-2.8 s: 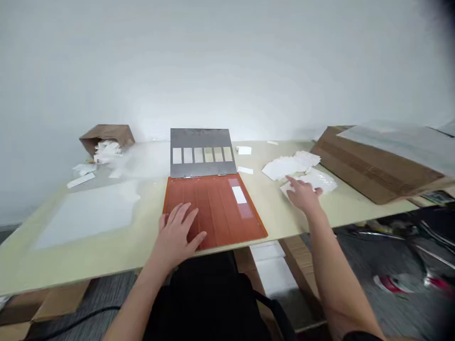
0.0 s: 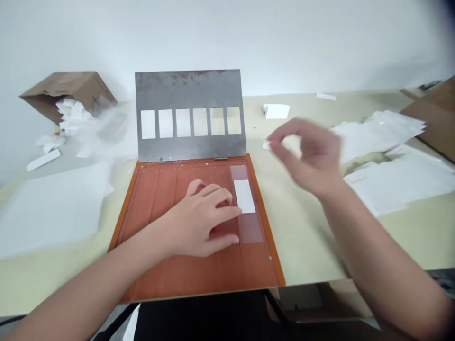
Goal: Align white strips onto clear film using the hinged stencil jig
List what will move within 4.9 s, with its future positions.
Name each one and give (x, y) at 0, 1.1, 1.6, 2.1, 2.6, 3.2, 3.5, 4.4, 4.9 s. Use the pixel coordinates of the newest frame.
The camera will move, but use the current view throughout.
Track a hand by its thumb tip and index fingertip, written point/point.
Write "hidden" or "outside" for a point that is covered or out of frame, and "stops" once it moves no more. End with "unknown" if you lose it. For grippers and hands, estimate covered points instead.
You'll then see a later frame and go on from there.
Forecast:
clear film strip: (245, 202) (245, 201) (244, 193) stops
left hand: (236, 237)/(238, 218) (245, 282)/(250, 240) (248, 271)/(252, 222) (251, 253)/(252, 213) (249, 253)/(259, 221) (251, 251)/(250, 215) (253, 254)/(248, 215) (252, 255)/(249, 214) (252, 252)/(247, 212)
right hand: (261, 157)/(259, 163) (243, 198)/(246, 190) (245, 195)/(247, 191) (251, 185)/(246, 192) (253, 183)/(245, 191) (249, 189)/(247, 194) stops

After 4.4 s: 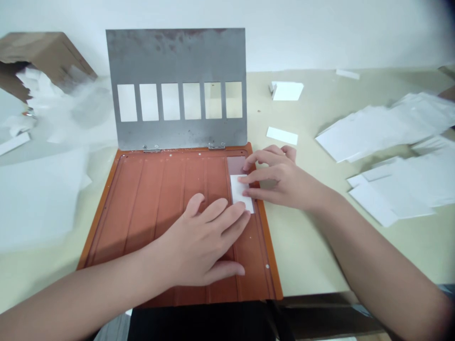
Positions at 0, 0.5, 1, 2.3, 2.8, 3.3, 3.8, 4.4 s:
right hand: (244, 189)/(242, 188) (244, 189)/(243, 188) (243, 188)/(243, 188) (243, 184)/(239, 178) (243, 174)/(238, 175) (245, 172)/(237, 166) (245, 187)/(244, 196) (245, 189)/(243, 199)

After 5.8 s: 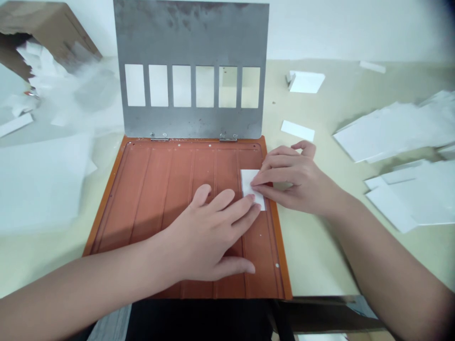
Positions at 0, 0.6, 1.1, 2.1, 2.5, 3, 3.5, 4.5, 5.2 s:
left hand: (257, 266)/(256, 207) (257, 266)/(256, 207) (256, 265)/(256, 207) (257, 266)/(257, 208) (257, 266)/(257, 208) (258, 266)/(257, 207) (257, 266)/(256, 206) (254, 267)/(254, 211) (247, 249)/(250, 211)
right hand: (257, 182)/(258, 191) (263, 181)/(260, 193) (263, 182)/(259, 193) (264, 182)/(258, 192) (263, 181)/(257, 192) (262, 182)/(256, 193) (262, 184)/(257, 194) (259, 174)/(251, 174) (247, 177)/(249, 176)

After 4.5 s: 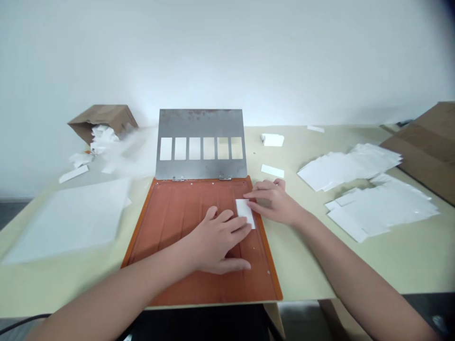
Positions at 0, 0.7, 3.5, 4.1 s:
large clear film sheet: hidden hidden (75, 219) (128, 254)
left hand: (252, 269)/(249, 229) (246, 258)/(246, 229) (60, 260)/(65, 242) (136, 299)/(141, 274)
right hand: (250, 202)/(245, 202) (241, 203)/(243, 203) (305, 248)/(313, 226) (151, 303)/(161, 285)

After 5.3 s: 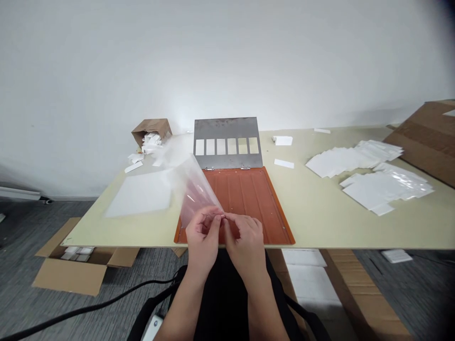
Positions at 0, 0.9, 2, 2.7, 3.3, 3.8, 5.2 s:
large clear film sheet: (195, 191) (198, 189) (216, 193) (223, 193) (232, 192) (237, 190) (229, 189)
clear film strip: hidden hidden (237, 200) (246, 198) (259, 196) (267, 199) (266, 194)
left hand: (221, 215)/(219, 212) (220, 214)/(218, 211) (228, 220)/(216, 190) (236, 220)/(218, 188) (243, 206)/(225, 188) (251, 206)/(232, 186) (243, 206)/(218, 191)
right hand: (227, 220)/(223, 219) (228, 222)/(223, 220) (248, 213)/(243, 214) (262, 214)/(256, 217) (275, 219)/(269, 222) (284, 222)/(278, 226) (262, 215)/(264, 211)

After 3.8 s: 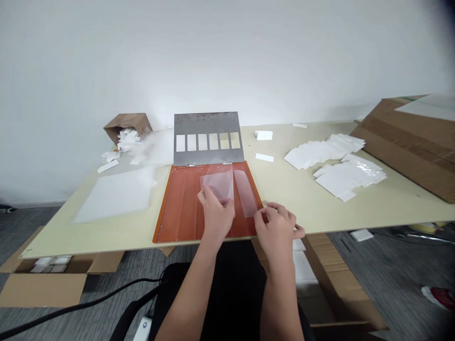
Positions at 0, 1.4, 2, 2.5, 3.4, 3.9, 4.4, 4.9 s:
large clear film sheet: (218, 186) (208, 186) (208, 186) (207, 186) (212, 185) (215, 186) (220, 187) (218, 185)
left hand: (231, 201)/(213, 183) (221, 201)/(198, 188) (220, 203)/(198, 189) (219, 204)/(197, 189) (219, 203)/(203, 191) (226, 207)/(215, 197) (227, 208)/(218, 202) (215, 201)/(208, 200)
right hand: (262, 214)/(256, 218) (241, 209)/(245, 205) (239, 207)/(243, 205) (236, 209)/(244, 202) (224, 215)/(226, 212) (226, 216)/(226, 215) (231, 217)/(228, 215) (231, 210)/(227, 216)

